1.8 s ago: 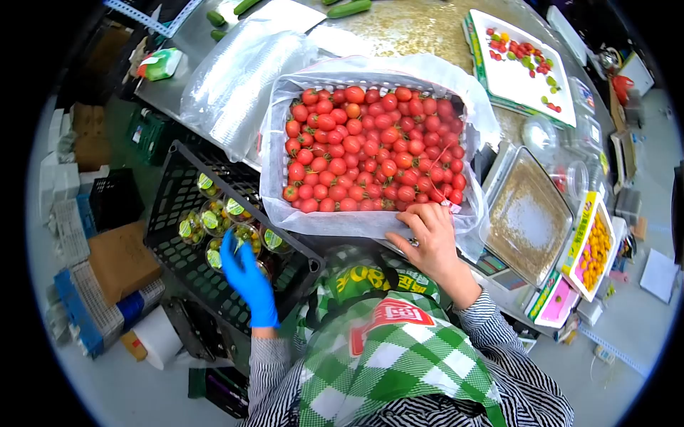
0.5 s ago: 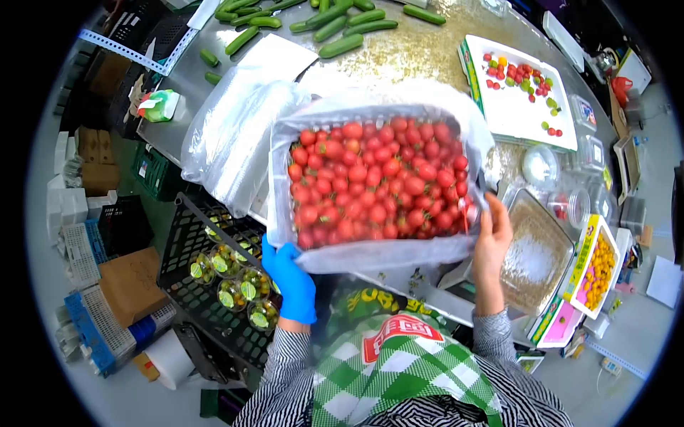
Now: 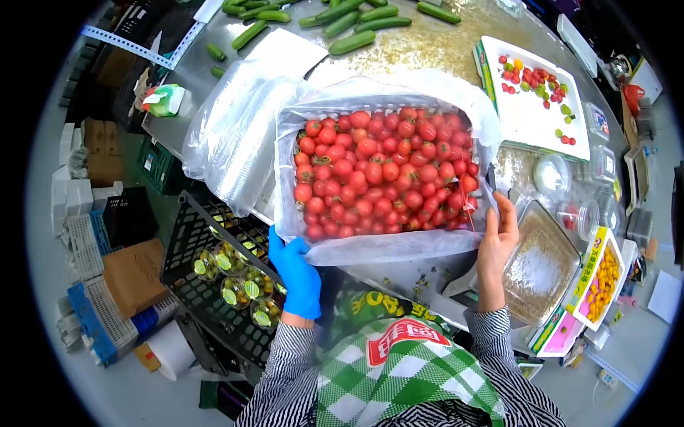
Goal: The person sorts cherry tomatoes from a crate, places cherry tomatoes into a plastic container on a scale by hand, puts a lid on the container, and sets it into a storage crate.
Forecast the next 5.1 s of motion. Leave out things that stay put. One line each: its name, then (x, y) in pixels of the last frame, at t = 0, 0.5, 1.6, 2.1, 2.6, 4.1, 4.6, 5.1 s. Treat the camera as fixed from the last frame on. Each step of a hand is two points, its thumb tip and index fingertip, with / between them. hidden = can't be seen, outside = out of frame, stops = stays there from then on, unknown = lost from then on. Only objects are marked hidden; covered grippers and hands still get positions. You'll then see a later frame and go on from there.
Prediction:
handful of red cherry tomatoes: hidden hidden (369, 253) (368, 267) (392, 271) (357, 284) (335, 282) (343, 283)
left hand: (300, 240)/(287, 211) (310, 247)/(274, 221) (377, 262)/(369, 239) (380, 271)/(355, 238) (379, 282)/(376, 252) (350, 258)/(373, 269) (326, 272)/(346, 250) (340, 272)/(355, 255)
right hand: (490, 208)/(493, 192) (479, 212)/(486, 199) (419, 243)/(422, 232) (433, 245)/(434, 223) (399, 285)/(393, 258) (377, 234)/(377, 222) (354, 212)/(348, 193) (369, 216)/(365, 210)

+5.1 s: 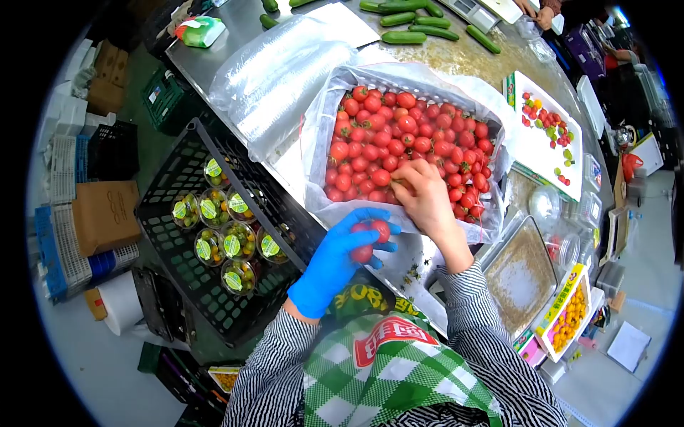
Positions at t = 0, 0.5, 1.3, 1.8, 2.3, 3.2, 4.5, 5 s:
handful of red cherry tomatoes: (368, 239) (396, 214) (356, 238) (355, 231) (349, 190) (390, 199) (580, 263) (558, 250)
left hand: (371, 225)/(385, 214) (365, 180)/(402, 185) (334, 208)/(371, 208) (328, 208)/(366, 199) (321, 174)/(359, 155) (371, 174)/(404, 153) (526, 264)/(542, 255) (498, 261)/(510, 254)
right hand: (399, 184)/(398, 176) (449, 204)/(416, 170) (416, 184)/(423, 163) (386, 191)/(386, 172) (443, 177)/(412, 172) (471, 205)/(442, 155) (595, 268)/(594, 257) (572, 263)/(573, 265)

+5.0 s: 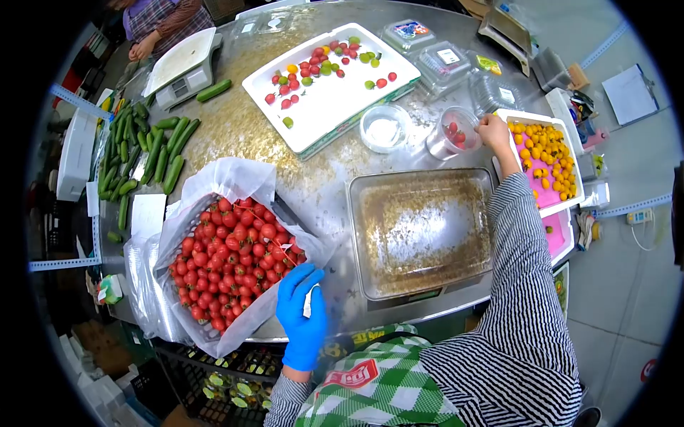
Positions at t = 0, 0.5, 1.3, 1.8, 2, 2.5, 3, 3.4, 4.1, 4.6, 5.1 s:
clear round plastic cup: (454, 132) (472, 148) (430, 231) stops
handful of red cherry tomatoes: (455, 135) (464, 153) (420, 235) stops
handful of red cherry tomatoes: hidden hidden hidden (222, 324) (228, 328) (218, 336) (218, 325) (217, 325) (222, 338) (233, 337) (232, 337)
left hand: (318, 290)/(319, 275) (288, 323)/(287, 311) (217, 343)/(220, 331) (209, 315)/(225, 299) (213, 319)/(224, 303) (205, 329)/(209, 307) (205, 320)/(214, 297) (199, 325)/(209, 306) (209, 333)/(212, 316) (218, 329)/(222, 315) (219, 326)/(224, 313)
right hand: (478, 128)/(483, 128) (505, 144)/(515, 150) (233, 261)/(215, 249) (216, 323)/(210, 306) (228, 291)/(223, 270) (239, 281)/(232, 263) (217, 332)/(208, 319) (233, 253)/(221, 240) (216, 278)/(222, 271) (230, 327)/(218, 305) (232, 323)/(214, 304)

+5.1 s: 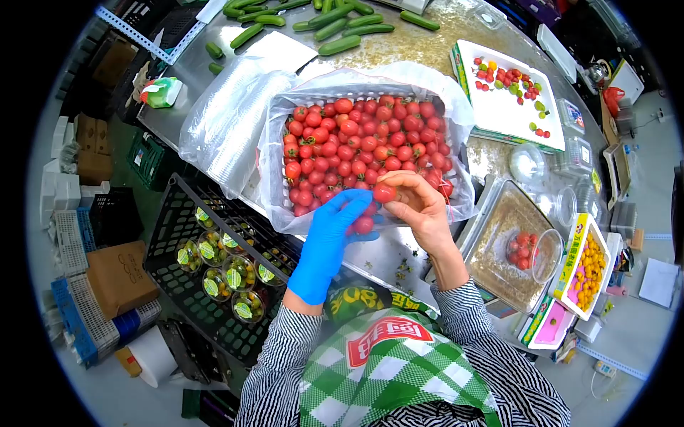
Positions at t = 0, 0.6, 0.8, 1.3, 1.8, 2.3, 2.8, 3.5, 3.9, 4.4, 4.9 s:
handful of red cherry tomatoes: (362, 221) (364, 216) (361, 214) (361, 213) (363, 204) (365, 201) (370, 202) (368, 204) (369, 210) (359, 199) (359, 201)
left hand: (366, 200)/(369, 192) (372, 204)/(372, 186) (375, 211)/(371, 188) (378, 213)/(373, 188) (388, 201)/(383, 181) (391, 198)/(386, 169) (397, 199)/(395, 170) (386, 196)/(385, 173) (366, 180)/(388, 174) (323, 174)/(365, 161) (316, 182)/(361, 166)
right hand: (387, 207)/(386, 176) (388, 207)/(390, 169) (392, 210)/(391, 176) (390, 213)/(400, 170) (399, 205)/(411, 161) (405, 200)/(415, 157) (411, 201)/(429, 149) (417, 199)/(440, 178) (437, 186)/(442, 165) (435, 182)/(421, 175) (427, 185)/(414, 178)

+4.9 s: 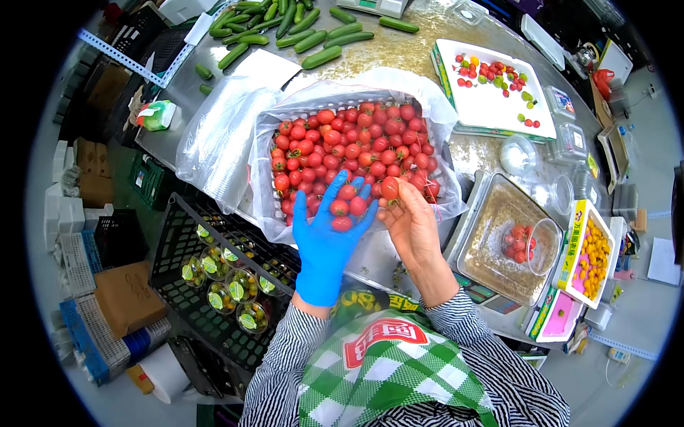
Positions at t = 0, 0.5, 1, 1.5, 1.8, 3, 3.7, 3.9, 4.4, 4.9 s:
handful of red cherry tomatoes: (347, 207) (366, 216) (420, 242) (465, 271) (488, 286) (528, 241) stops
left hand: (299, 192)/(342, 173) (348, 202)/(380, 186) (444, 242)/(463, 232) (504, 338)/(509, 328) (463, 295)/(471, 288) (360, 221)/(361, 205) (379, 184)/(379, 161) (382, 183)/(382, 159) (362, 194)/(364, 173) (353, 206)/(364, 187)
right hand: (406, 186)/(394, 180) (441, 224)/(456, 208) (564, 288)/(562, 289) (497, 301)/(492, 292) (533, 299)/(528, 282) (548, 301)/(542, 294) (445, 314)/(447, 311) (421, 313)/(424, 311) (401, 299)/(403, 296) (380, 279)/(381, 275)

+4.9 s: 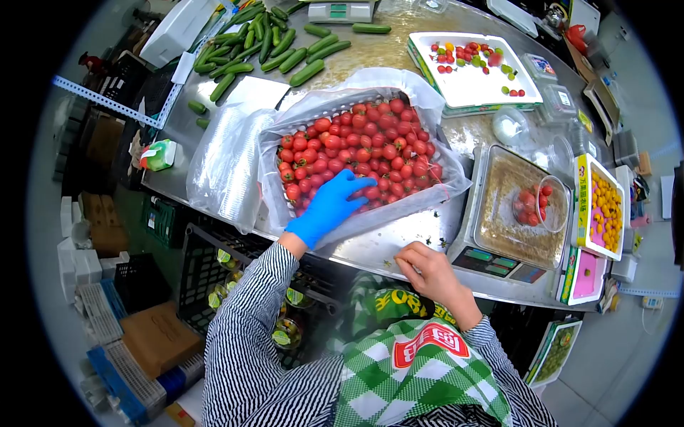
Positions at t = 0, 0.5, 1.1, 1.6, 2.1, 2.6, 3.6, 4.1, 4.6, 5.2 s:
handful of red cherry tomatoes: hidden (349, 172) (404, 206) (496, 227) (532, 258) (557, 263) (503, 240) (540, 274) (513, 265) (499, 254)
left hand: (363, 201)/(371, 181) (355, 183)/(346, 153) (355, 200)/(378, 179) (479, 205)/(493, 199) (538, 242)/(538, 237) (561, 265)/(557, 258) (504, 216)/(508, 210) (530, 255)/(535, 256) (514, 246)/(515, 244) (497, 234)/(500, 234)
right hand: (402, 263)/(402, 259) (407, 170)/(367, 174) (439, 190)/(397, 169) (500, 254)/(510, 231) (567, 264)/(563, 241) (557, 273)/(566, 243) (603, 235)/(593, 237) (547, 274)/(555, 254) (561, 221)/(556, 205) (570, 222)/(570, 202)

